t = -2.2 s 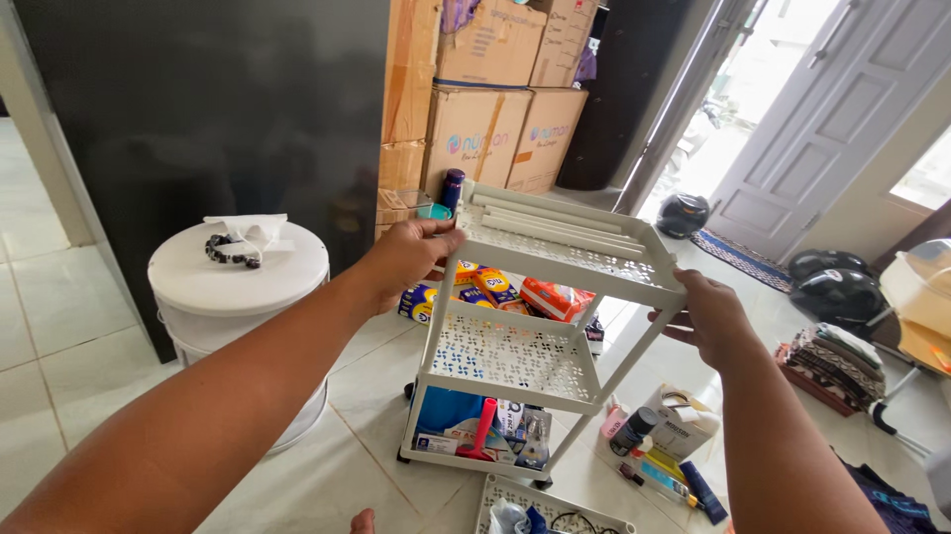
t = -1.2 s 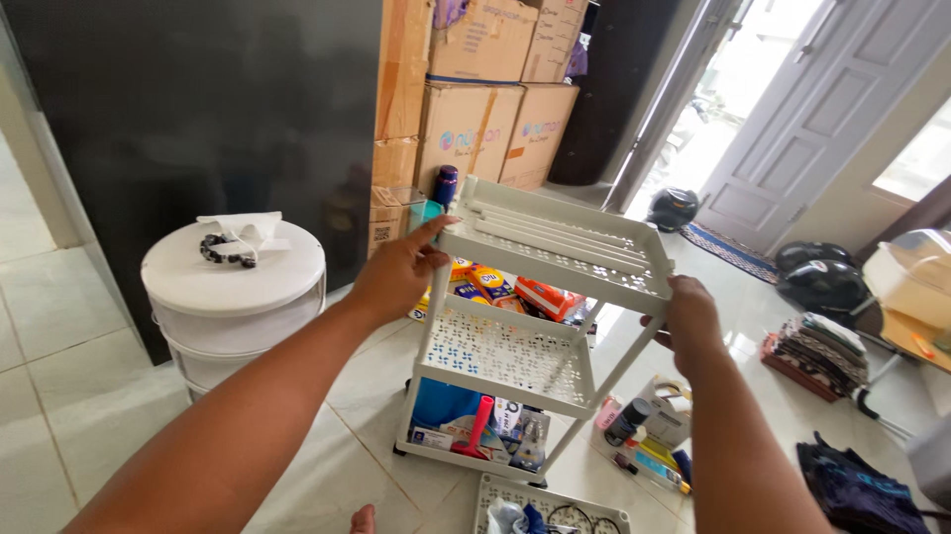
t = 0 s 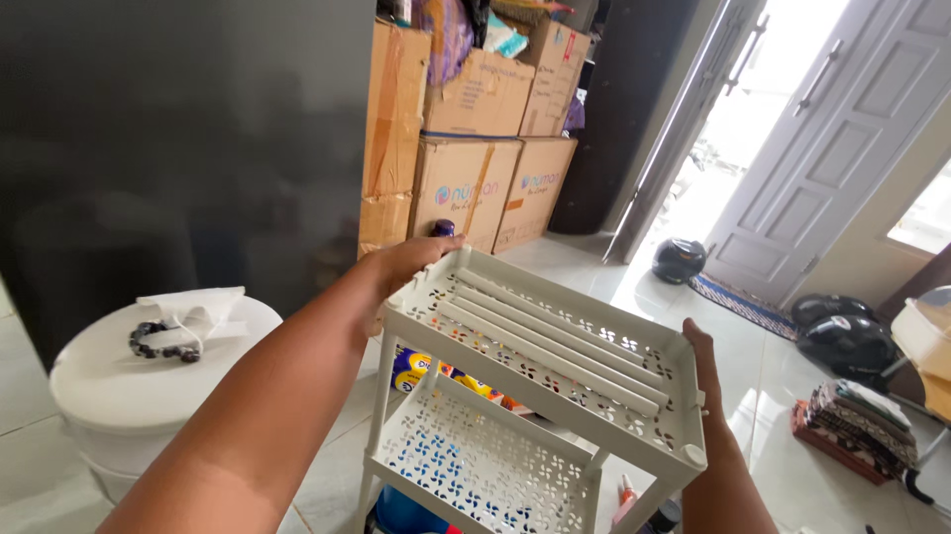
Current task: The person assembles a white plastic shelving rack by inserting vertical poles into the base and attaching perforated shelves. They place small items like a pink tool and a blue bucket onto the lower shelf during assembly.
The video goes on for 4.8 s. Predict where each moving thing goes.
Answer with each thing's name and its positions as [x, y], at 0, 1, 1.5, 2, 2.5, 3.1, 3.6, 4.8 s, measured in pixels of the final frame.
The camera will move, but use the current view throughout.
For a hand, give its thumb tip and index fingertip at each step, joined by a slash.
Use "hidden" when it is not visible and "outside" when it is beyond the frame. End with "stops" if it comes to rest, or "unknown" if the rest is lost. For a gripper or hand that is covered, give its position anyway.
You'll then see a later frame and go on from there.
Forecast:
white wheeled shelving rack: [483, 467] [483, 467] [483, 467] [483, 467] [451, 495] [458, 488] [448, 499] [451, 488]
white perforated tray with spare poles: [547, 353] [536, 370] [527, 369] [527, 363] [524, 364] [531, 360] [528, 365] [544, 341]
left hand: [470, 239]/[481, 273] [373, 323]/[422, 328] [368, 327]/[392, 352] [392, 392]/[342, 379] [574, 404]/[558, 386] [557, 391]/[556, 388] [549, 392]/[557, 386] [553, 363]/[568, 361]
right hand: [688, 326]/[648, 339] [725, 431]/[661, 433] [672, 458]/[649, 461] [689, 453]/[644, 466] [605, 496]/[610, 477] [596, 507]/[601, 469] [583, 519]/[618, 485] [721, 454]/[623, 420]

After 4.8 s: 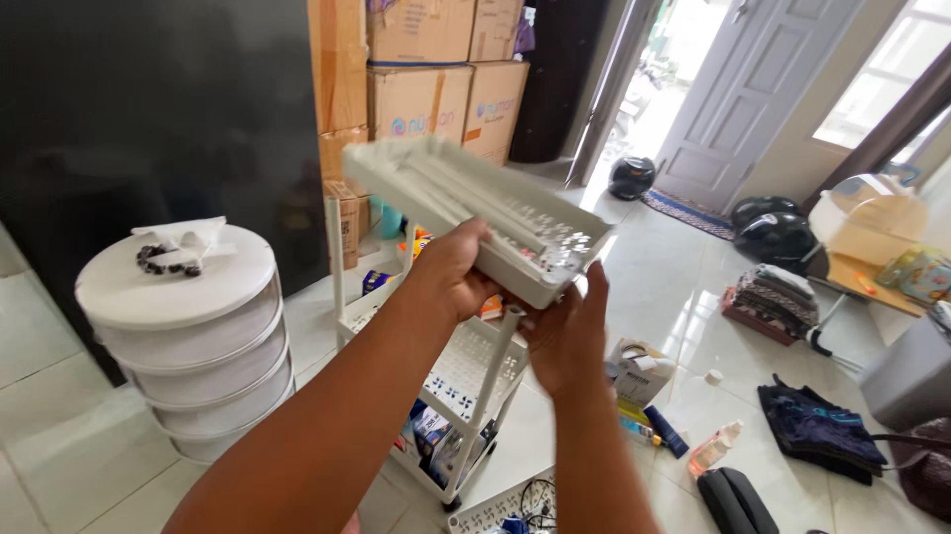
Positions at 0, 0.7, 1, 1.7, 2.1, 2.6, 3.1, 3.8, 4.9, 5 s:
white wheeled shelving rack: [446, 363] [446, 363] [446, 363] [446, 363] [446, 363] [446, 363] [446, 363] [406, 378] [451, 353] [451, 353]
white perforated tray with spare poles: [478, 212] [724, 321] [803, 441] outside outside outside outside stops
white perforated shelf tray with corner sockets: [513, 510] [513, 510] [513, 510] [513, 510] [513, 510] [513, 510] [513, 510] [513, 510] [540, 528] [542, 532]
left hand: [487, 228]/[501, 230] [741, 337]/[732, 367] [780, 457]/[774, 487] [628, 514]/[625, 532] [579, 508]/[575, 513] [544, 476]/[539, 480] [532, 513]/[523, 511] [461, 470]/[447, 445] outside/[456, 533] [448, 527]/[455, 521]
right hand: [595, 259]/[535, 255] [847, 383]/[824, 359] outside/[883, 529] outside outside outside [567, 513]/[566, 525] outside outside outside

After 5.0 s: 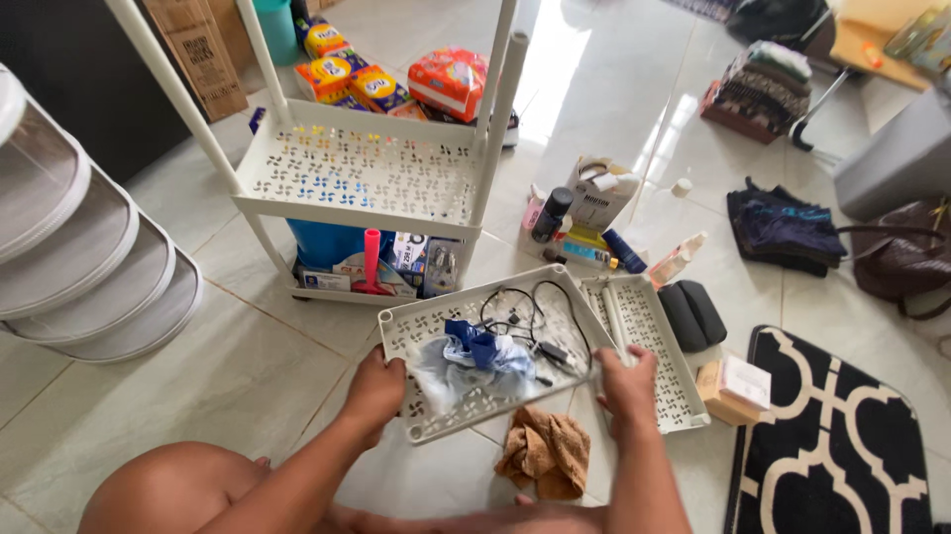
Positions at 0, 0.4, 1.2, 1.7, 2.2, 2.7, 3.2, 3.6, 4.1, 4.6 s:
white perforated shelf tray with corner sockets: [498, 353] [487, 315] [457, 341] [468, 357] [458, 366] stops
blue and white cloth: [471, 360] [471, 360] [471, 360] [471, 360] [436, 389] [399, 337] [405, 326] [406, 329] [409, 328] [388, 328]
black cable bundle with metal tool: [535, 326] [535, 326] [535, 326] [535, 326] [479, 353] [489, 356] [483, 355] [494, 351] [519, 350] [528, 267]
left hand: [401, 359]/[410, 351] [308, 279]/[334, 273] [315, 341]/[326, 301] [385, 359]/[385, 330] [430, 405]/[430, 378] [393, 325]/[384, 326] [397, 319]/[389, 323] [399, 321]/[392, 326] [403, 320]/[396, 325] [388, 314]/[379, 316]
right hand: [595, 353]/[623, 350] [659, 331]/[645, 310] [597, 363]/[600, 351] [556, 381]/[557, 372] [465, 411]/[477, 337] [464, 410]/[473, 334] [470, 369]/[484, 357] [485, 371]/[498, 350] [510, 348]/[517, 361] [520, 268]/[532, 262]

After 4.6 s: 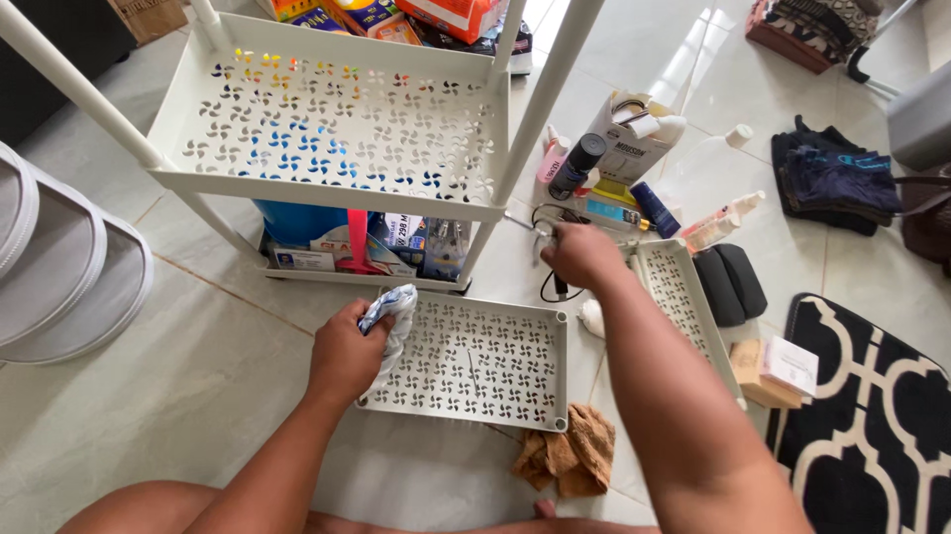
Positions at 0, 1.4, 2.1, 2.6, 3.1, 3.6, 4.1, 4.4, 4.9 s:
white perforated shelf tray with corner sockets: [464, 360] [464, 360] [464, 360] [464, 360] [464, 360] [464, 360] [464, 360] [487, 372] [499, 382]
blue and white cloth: [389, 319] [474, 340] [725, 388] [648, 363] [519, 323] [233, 324] [150, 373] stops
brown rag: [568, 452] [568, 452] [568, 452] [568, 452] [568, 452] [568, 452] [568, 452] [552, 467] [509, 333]
left hand: [391, 316]/[380, 316] [474, 342]/[459, 341] [725, 388]/[711, 383] [653, 356]/[649, 347] [515, 356]/[494, 288] [231, 361]/[198, 332] [303, 329]/[248, 289] [398, 376]/[373, 345] [437, 373]/[425, 313]
right hand: [546, 252]/[558, 244] [537, 327]/[535, 319] [826, 456]/[808, 462] [809, 416]/[810, 422] [521, 342]/[507, 327] [520, 387]/[524, 383] [575, 420]/[604, 415] [579, 452]/[602, 422] [477, 375]/[473, 335]

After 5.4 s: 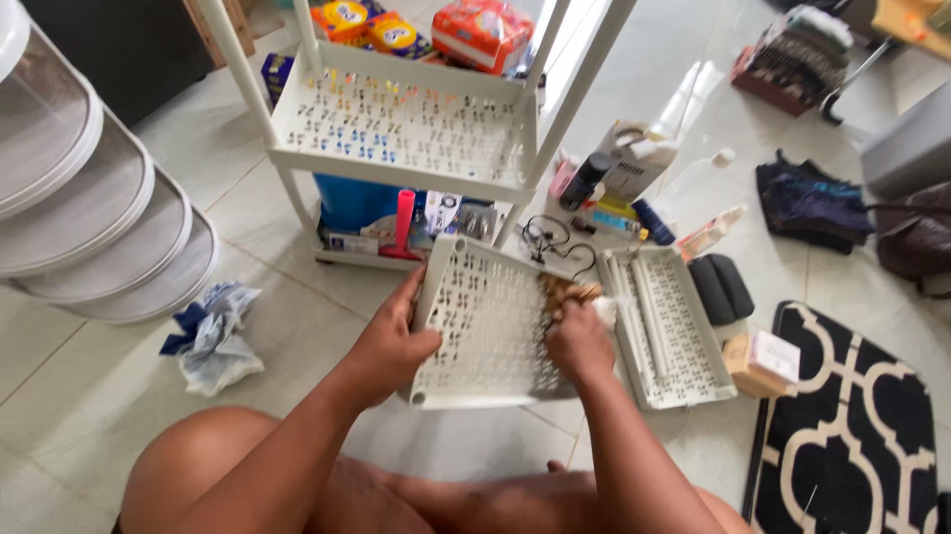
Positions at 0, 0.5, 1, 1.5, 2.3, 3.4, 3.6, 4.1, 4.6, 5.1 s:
white perforated shelf tray with corner sockets: [502, 326] [519, 293] [533, 324] [463, 281] outside outside outside outside outside outside
brown rag: [568, 297] [482, 301] [461, 249] [606, 257] hidden hidden hidden hidden hidden hidden
left hand: [435, 336]/[433, 261] [436, 302]/[425, 240] [452, 324]/[444, 260] [338, 288]/[313, 212] outside outside outside outside outside outside
right hand: [557, 327]/[560, 307] [518, 354]/[497, 341] [477, 340]/[458, 308] [660, 277]/[650, 264] outside outside outside outside outside outside

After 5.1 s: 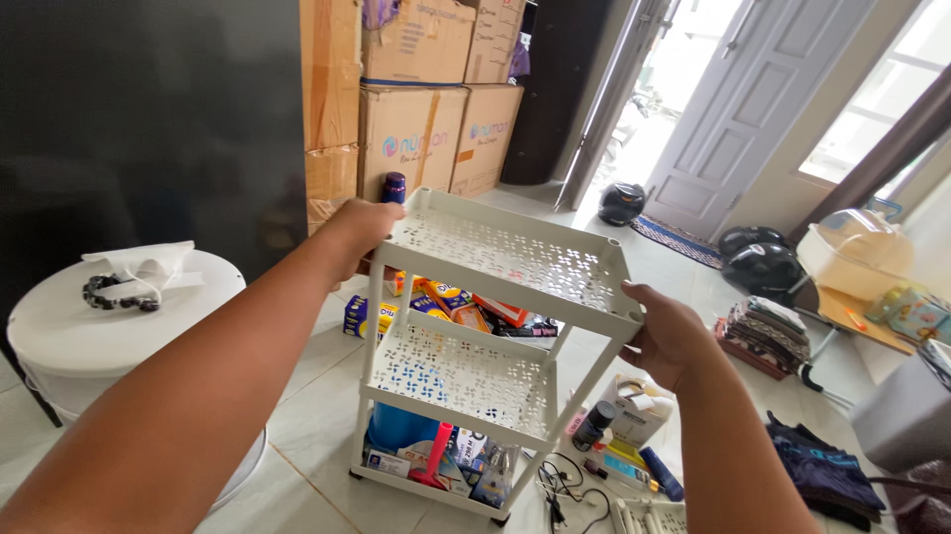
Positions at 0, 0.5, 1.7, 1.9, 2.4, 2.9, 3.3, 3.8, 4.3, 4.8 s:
white wheeled shelving rack: [464, 378] [464, 378] [471, 411] [484, 413] [472, 407] [435, 411] [432, 414] [439, 409] stops
white perforated shelf tray with corner sockets: [510, 261] [501, 262] [484, 264] [484, 262] [498, 286] [488, 323] [495, 332] [477, 301] [484, 301] [510, 301]
left hand: [404, 208]/[402, 226] [374, 230]/[387, 241] [611, 287]/[609, 249] [626, 301]/[626, 282] [558, 251]/[550, 249] [418, 211]/[410, 240] [410, 212]/[409, 238] [411, 207]/[412, 228] [399, 151]/[388, 155] [451, 159]/[432, 116]
right hand: [629, 284]/[617, 298] [628, 293]/[598, 314] [623, 314]/[597, 309] [624, 315]/[597, 309] [629, 299]/[600, 301] [619, 296]/[592, 302] [616, 293]/[586, 294] [634, 206]/[680, 161] [604, 217]/[608, 199] [589, 248]/[598, 246]

